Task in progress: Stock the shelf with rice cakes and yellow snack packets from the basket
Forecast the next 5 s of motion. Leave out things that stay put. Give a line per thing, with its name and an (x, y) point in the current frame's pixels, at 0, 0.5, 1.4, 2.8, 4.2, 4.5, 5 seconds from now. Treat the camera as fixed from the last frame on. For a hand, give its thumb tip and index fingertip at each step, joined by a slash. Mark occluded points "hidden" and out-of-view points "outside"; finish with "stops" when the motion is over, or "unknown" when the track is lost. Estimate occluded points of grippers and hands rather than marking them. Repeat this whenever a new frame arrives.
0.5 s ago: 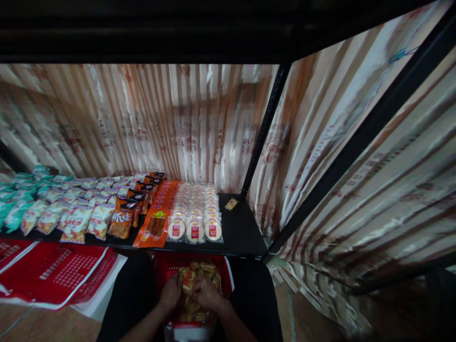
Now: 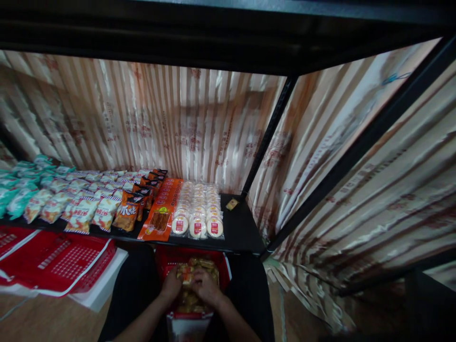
small yellow snack packet with red label: (186, 276) (190, 286) (220, 236) (230, 197) (222, 189) stops
left hand: (179, 276)/(181, 267) (184, 284)/(187, 285) (221, 240)/(222, 237) (229, 201)/(229, 200) (231, 192)/(231, 193) (234, 200)/(234, 195) (229, 225)/(230, 212)
right hand: (195, 284)/(189, 288) (197, 282)/(192, 287) (227, 237)/(225, 230) (234, 200)/(233, 202) (229, 193)/(227, 193) unknown

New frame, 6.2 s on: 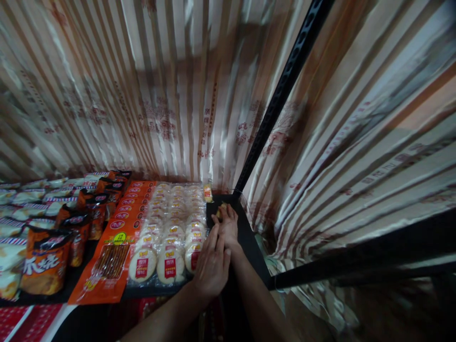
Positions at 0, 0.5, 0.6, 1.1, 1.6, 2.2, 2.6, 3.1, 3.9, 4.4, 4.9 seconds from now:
small yellow snack packet with red label: (222, 211) (225, 229) (226, 230) (233, 243) (229, 253) (229, 233) (231, 224) (228, 214) (222, 197) (218, 192) (215, 191)
left hand: (226, 250)/(224, 232) (230, 257)/(226, 238) (231, 259)/(227, 239) (227, 256)/(225, 235) (218, 252)/(223, 243) (220, 242)/(224, 239) (227, 232)/(228, 231) (227, 221)/(224, 222) (221, 208)/(218, 201) (219, 204)/(218, 199) (221, 203)/(217, 198)
right hand: (215, 216)/(218, 208) (222, 235)/(222, 226) (226, 235)/(228, 229) (238, 242)/(232, 237) (231, 240)/(227, 239) (231, 238)/(234, 235) (233, 231)/(234, 226) (232, 222)/(231, 220) (229, 201)/(227, 202) (224, 195)/(221, 195) (221, 195)/(220, 194)

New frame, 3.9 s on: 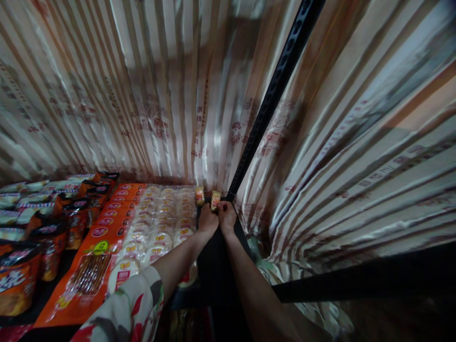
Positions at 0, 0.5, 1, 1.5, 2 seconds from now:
small yellow snack packet with red label: (215, 200) (211, 195) (207, 194) stops
left hand: (213, 212)/(211, 205) (211, 208)/(211, 202) (213, 207)/(210, 202) (217, 219)/(217, 217) (216, 283)/(222, 263)
right hand: (222, 205)/(220, 205) (217, 199)/(215, 198) (214, 198)/(213, 197) (218, 209)/(216, 208) (220, 254)/(219, 249)

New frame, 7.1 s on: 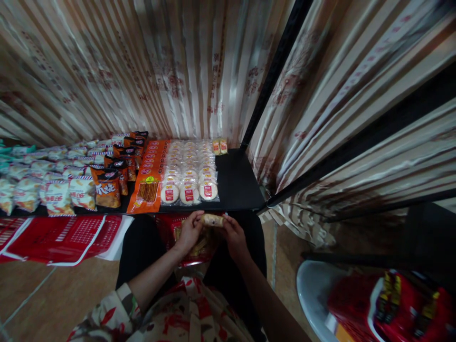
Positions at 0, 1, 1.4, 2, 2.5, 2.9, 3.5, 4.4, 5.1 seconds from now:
small yellow snack packet with red label: (213, 220) (225, 212) (226, 212) (223, 205) (224, 200) (227, 196) (234, 187) (239, 173) (239, 156)
left hand: (205, 220)/(205, 213) (219, 209)/(219, 203) (221, 204)/(220, 201) (216, 197)/(217, 197) (220, 199)/(218, 192) (225, 198)/(222, 193) (231, 194)/(230, 190) (237, 176)/(240, 175) (238, 161)/(241, 159)
right hand: (224, 220)/(223, 216) (240, 218)/(235, 211) (232, 223)/(233, 216) (230, 216)/(230, 209) (234, 204)/(233, 199) (237, 196)/(243, 191) (237, 191)/(240, 184) (239, 178)/(242, 171) (240, 161)/(242, 155)

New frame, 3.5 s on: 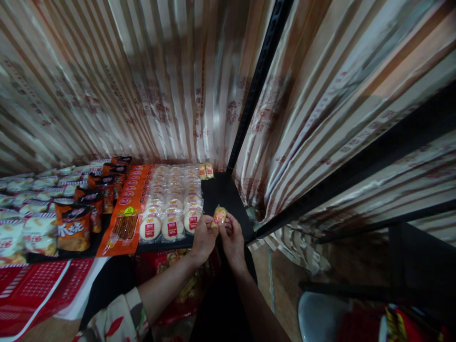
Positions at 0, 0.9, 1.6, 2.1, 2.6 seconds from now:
small yellow snack packet with red label: (219, 217) (225, 198) (225, 179) (222, 171) (219, 169)
left hand: (216, 227)/(215, 222) (223, 204)/(226, 202) (223, 186)/(226, 184) (221, 179)/(223, 177) (219, 177)/(220, 175)
right hand: (222, 223)/(225, 214) (225, 206)/(228, 197) (226, 186)/(227, 179) (223, 178)/(226, 171) (220, 175)/(221, 171)

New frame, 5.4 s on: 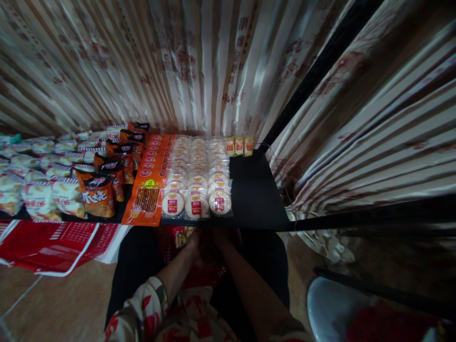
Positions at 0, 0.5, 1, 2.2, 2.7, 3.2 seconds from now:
small yellow snack packet with red label: hidden hidden (198, 242) (205, 249) (207, 247) (213, 252)
left hand: (206, 230)/(207, 231) (200, 234)/(198, 236) unknown
right hand: (212, 220)/(207, 216) (210, 230)/(205, 226) (212, 245)/(204, 234) (218, 255)/(209, 243) (220, 249)/(214, 240) (224, 244)/(225, 255)

